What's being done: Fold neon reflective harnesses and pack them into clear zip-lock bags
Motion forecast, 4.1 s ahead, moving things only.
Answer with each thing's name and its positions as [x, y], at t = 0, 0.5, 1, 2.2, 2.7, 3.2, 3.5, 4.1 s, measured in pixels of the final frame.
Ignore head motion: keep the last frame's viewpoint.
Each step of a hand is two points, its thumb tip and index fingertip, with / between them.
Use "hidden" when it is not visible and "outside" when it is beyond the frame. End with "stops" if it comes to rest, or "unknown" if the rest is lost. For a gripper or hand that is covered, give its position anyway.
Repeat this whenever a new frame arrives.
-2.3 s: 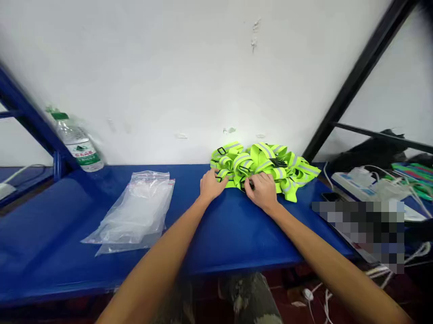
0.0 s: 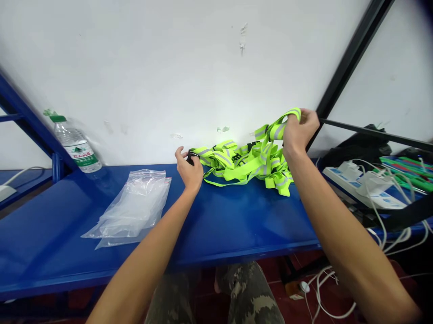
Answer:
neon reflective harness: [252, 155] [241, 172] [244, 165] [234, 144] [230, 155] [237, 184] [240, 186] [245, 165]
left hand: [192, 157]/[183, 146] [219, 164]/[214, 156] [230, 189]/[231, 168] [191, 121]/[188, 114] [219, 138]/[218, 147] [206, 205]/[212, 194] [210, 196]/[213, 186] [161, 105]/[153, 103]
right hand: [296, 114]/[293, 111] [258, 133]/[251, 142] [269, 123]/[262, 133] [277, 112]/[276, 114] [263, 130]/[262, 140] [261, 157]/[261, 158] [249, 179]/[257, 169] [284, 125]/[291, 115]

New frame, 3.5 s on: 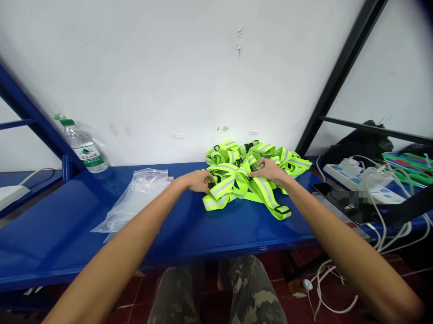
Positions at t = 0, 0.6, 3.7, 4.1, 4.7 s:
neon reflective harness: [240, 184] [243, 163] [219, 131] [217, 168] [222, 172]
left hand: [211, 193]/[214, 184] [162, 106]/[155, 105] [207, 88]/[213, 97] [217, 120]/[220, 112] [220, 136]/[223, 119]
right hand: [249, 177]/[256, 167] [282, 123]/[288, 113] [287, 88]/[288, 93] [259, 148]/[258, 142] [249, 125]/[252, 126]

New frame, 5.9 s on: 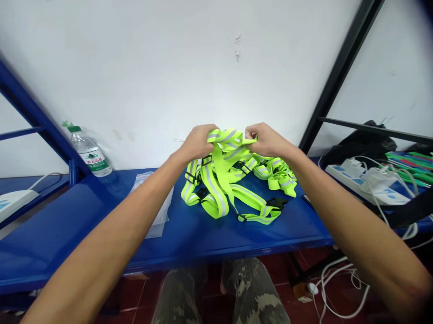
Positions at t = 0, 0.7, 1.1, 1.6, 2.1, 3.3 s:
left hand: [213, 149]/[223, 136] [234, 135]/[237, 125] [230, 129]/[236, 114] [231, 95]/[234, 97] [227, 100]/[225, 97] unknown
right hand: [244, 149]/[246, 145] [237, 146]/[238, 139] [238, 132]/[248, 131] [226, 136]/[229, 129] unknown

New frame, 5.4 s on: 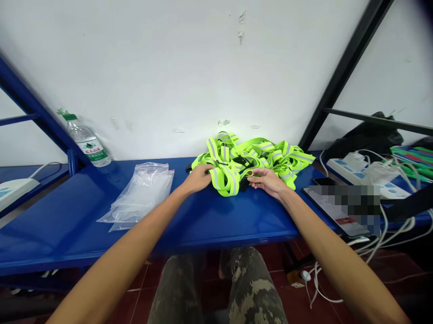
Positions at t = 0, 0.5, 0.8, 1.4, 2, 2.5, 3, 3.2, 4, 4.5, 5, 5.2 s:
neon reflective harness: [229, 171] [228, 164] [228, 165] [226, 173] [224, 170] [224, 171] [224, 172] stops
right hand: [248, 181]/[249, 174] [256, 166]/[259, 171] [254, 164]/[258, 170] [249, 181]/[240, 172] [242, 187]/[244, 185] [240, 179]/[241, 184] [239, 177]/[241, 182] [238, 178]/[243, 178] [240, 187]/[239, 185] [242, 185]/[242, 191] stops

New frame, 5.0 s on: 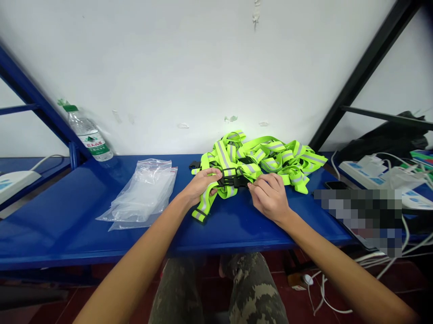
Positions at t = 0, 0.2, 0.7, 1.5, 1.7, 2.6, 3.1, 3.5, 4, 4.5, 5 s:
neon reflective harness: [227, 173] [227, 173] [228, 173] [229, 174] [229, 173] [229, 175] [231, 175] [236, 174] [233, 175] [235, 173] [234, 170]
left hand: [226, 174]/[220, 177] [228, 175]/[221, 175] [227, 175]/[221, 171] [231, 178]/[225, 170] [232, 178]/[225, 169] [233, 178]/[226, 172] [228, 173]/[230, 171] [227, 185]/[228, 167] [230, 195]/[225, 166] [229, 186]/[228, 164] [211, 179]/[214, 159]
right hand: [251, 186]/[251, 192] [252, 186]/[252, 192] [251, 187]/[250, 192] [249, 189]/[247, 193] [248, 189]/[247, 194] [247, 191]/[244, 196] [252, 189]/[247, 194] [254, 189]/[250, 192] [252, 191]/[249, 192] [249, 190]/[247, 188] [254, 185]/[255, 184]

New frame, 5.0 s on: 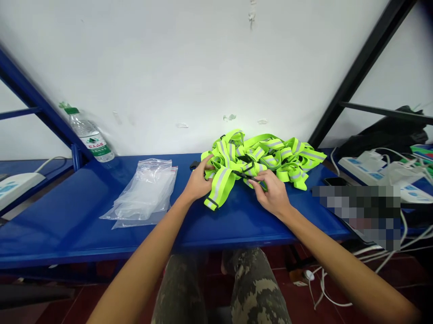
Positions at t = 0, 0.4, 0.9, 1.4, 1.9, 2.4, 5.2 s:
neon reflective harness: [233, 168] [234, 169] [233, 169] [234, 172] [236, 174] [239, 167] [281, 92]
left hand: [211, 177]/[213, 158] [235, 179]/[238, 164] [234, 183]/[241, 173] [226, 175]/[236, 165] [216, 154]/[219, 147] [200, 156]/[205, 149] [269, 107]/[277, 67]
right hand: [253, 182]/[254, 182] [251, 183]/[251, 182] [248, 185]/[247, 184] [244, 194]/[240, 172] [251, 190]/[255, 182] [276, 167]/[284, 171] [279, 19]/outside

